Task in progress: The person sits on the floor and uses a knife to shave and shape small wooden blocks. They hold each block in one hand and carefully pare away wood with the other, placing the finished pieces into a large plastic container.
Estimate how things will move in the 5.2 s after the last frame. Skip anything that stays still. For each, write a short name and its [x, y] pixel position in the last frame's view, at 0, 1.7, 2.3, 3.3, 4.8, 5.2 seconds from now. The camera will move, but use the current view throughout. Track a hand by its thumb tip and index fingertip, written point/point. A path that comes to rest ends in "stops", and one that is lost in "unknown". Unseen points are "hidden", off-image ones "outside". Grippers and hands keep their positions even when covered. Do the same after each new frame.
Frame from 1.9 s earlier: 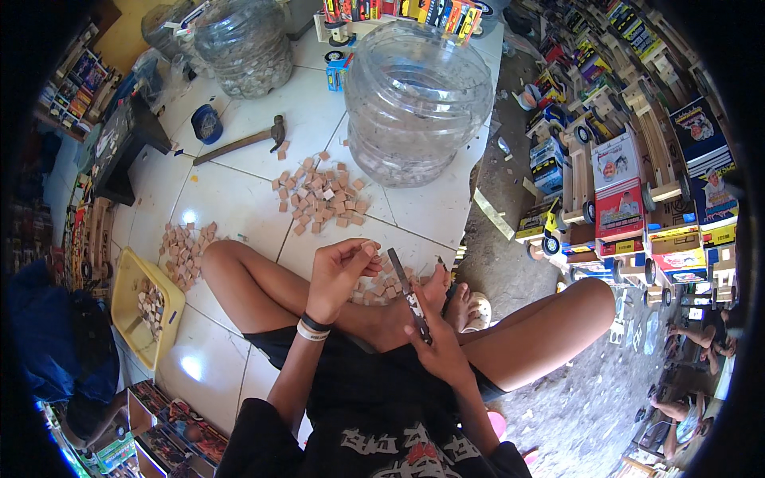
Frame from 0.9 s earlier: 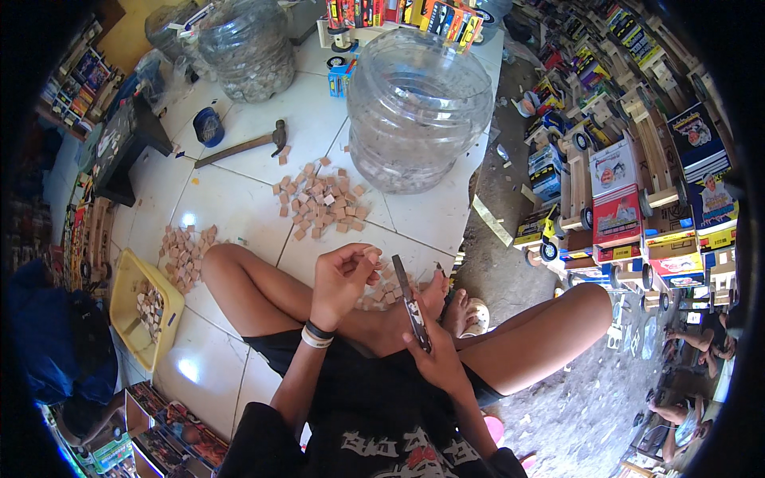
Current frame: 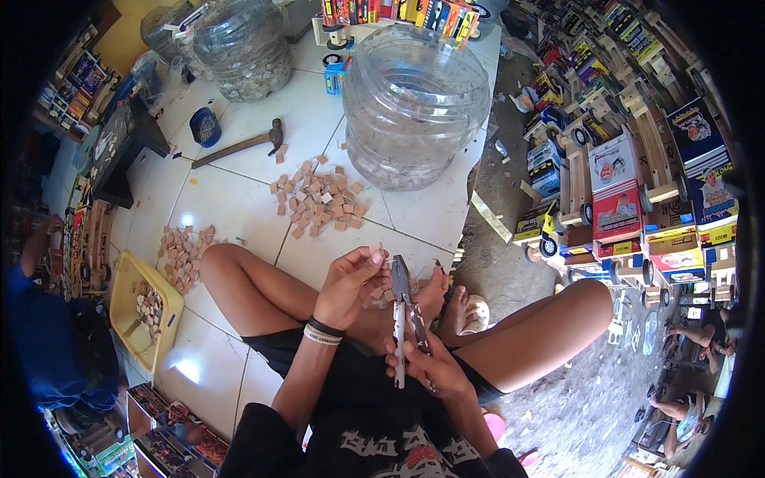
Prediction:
metal pliers: [403, 305] [422, 295] [425, 296] [409, 293] [415, 294] [403, 296]
small square wooden block: [379, 251] [369, 264] hidden hidden hidden hidden
small square wooden block: hidden hidden hidden [384, 254] [358, 245] [365, 248]
left hand: [376, 253]/[385, 253] [372, 269]/[372, 261] [379, 264]/[381, 254] [380, 254]/[379, 248] [358, 244]/[360, 235] [365, 246]/[366, 239]
right hand: [406, 344]/[393, 329] [408, 321]/[417, 307] [414, 323]/[420, 313] [401, 326]/[407, 304] [414, 324]/[424, 284] [400, 328]/[410, 288]

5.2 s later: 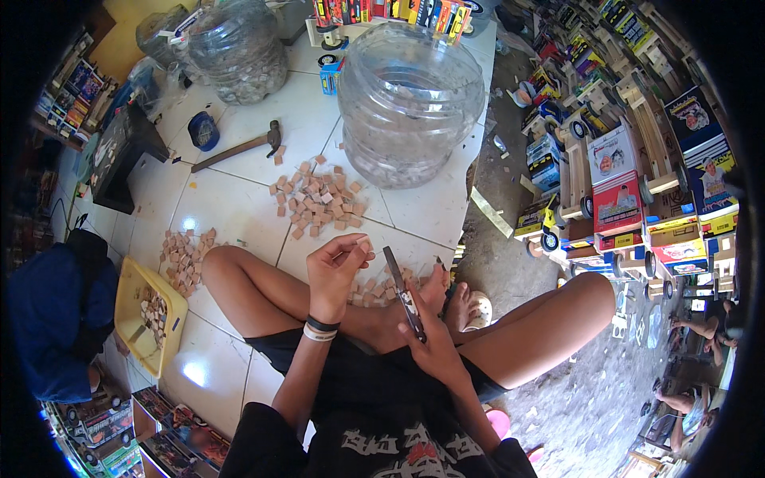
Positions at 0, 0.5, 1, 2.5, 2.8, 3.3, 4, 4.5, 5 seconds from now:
metal pliers: [404, 294] [409, 296] [400, 306] [403, 300] [402, 303] [428, 295] [402, 301] [405, 301] [409, 299]
small square wooden block: [365, 246] [370, 245] [371, 250] [383, 262] [382, 269] hidden hidden hidden hidden
left hand: [364, 245]/[365, 237] [371, 244]/[370, 235] [380, 255]/[388, 251] [382, 265]/[385, 259] [382, 270]/[385, 263] [349, 249]/[338, 233] [368, 266]/[374, 253] [376, 268]/[381, 257] [381, 262]/[387, 250]
right hand: [401, 326]/[411, 285] [405, 327]/[415, 283] [406, 343]/[391, 329] [400, 337]/[394, 316] [386, 337]/[387, 332] [417, 318]/[426, 308] [398, 331]/[406, 303] [401, 331]/[408, 303] [400, 332]/[410, 297]

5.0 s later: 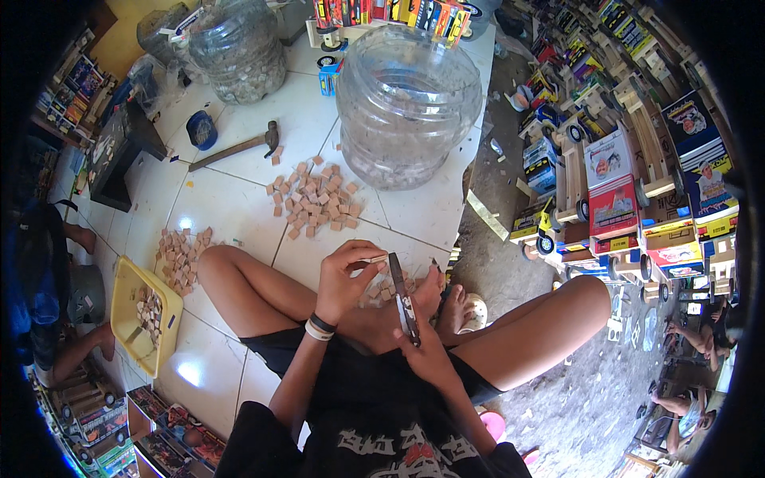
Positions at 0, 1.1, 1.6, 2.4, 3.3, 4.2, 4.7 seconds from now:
small square wooden block: [357, 269] [360, 249] [367, 250] [364, 246] [386, 263] hidden hidden
left hand: [377, 263]/[383, 251] [362, 249]/[366, 247] [371, 250]/[372, 243] [361, 246]/[369, 247] [381, 268]/[388, 258] [342, 274]/[340, 259] [356, 264]/[358, 255]
right hand: [395, 333]/[405, 299] [405, 327]/[410, 285] [403, 327]/[410, 284] [402, 341]/[396, 314] [404, 337]/[395, 322] [406, 327]/[413, 311] [397, 335]/[405, 308]

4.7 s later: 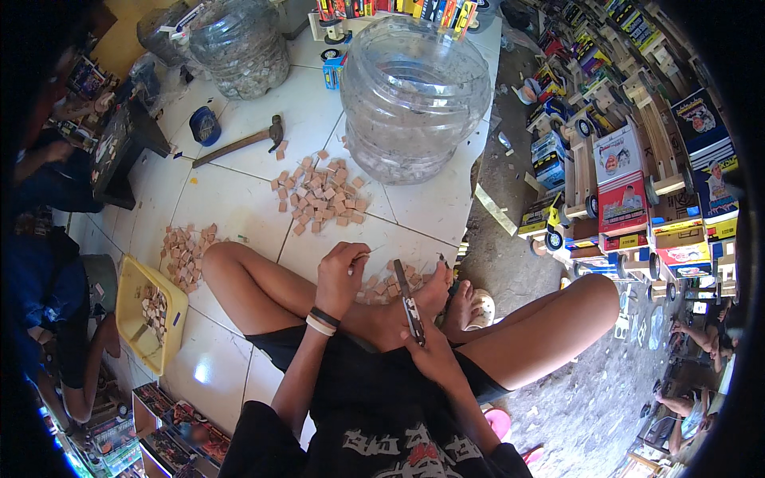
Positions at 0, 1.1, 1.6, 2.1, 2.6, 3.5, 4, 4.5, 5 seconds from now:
metal pliers: [409, 302] [404, 300] [396, 295] [392, 300] [409, 300] [400, 305] [390, 312] [405, 307] [403, 302]
small square wooden block: [351, 269] [367, 273] [370, 258] [366, 262] [351, 250] [356, 254] [360, 254] [372, 252] [384, 263]
left hand: [362, 260]/[364, 251] [378, 265]/[382, 257] [373, 261]/[374, 252] [364, 263]/[368, 253] [351, 256]/[352, 260] [375, 255]/[378, 246] [370, 257]/[382, 254] [371, 256]/[375, 251] [382, 265]/[386, 257]
right hand: [403, 333]/[412, 304] [398, 334]/[407, 301] [403, 330]/[410, 282] [400, 336]/[405, 286] [410, 328]/[416, 287] [396, 335]/[403, 292] [397, 351]/[381, 328] [404, 339]/[401, 310] [404, 336]/[400, 306]

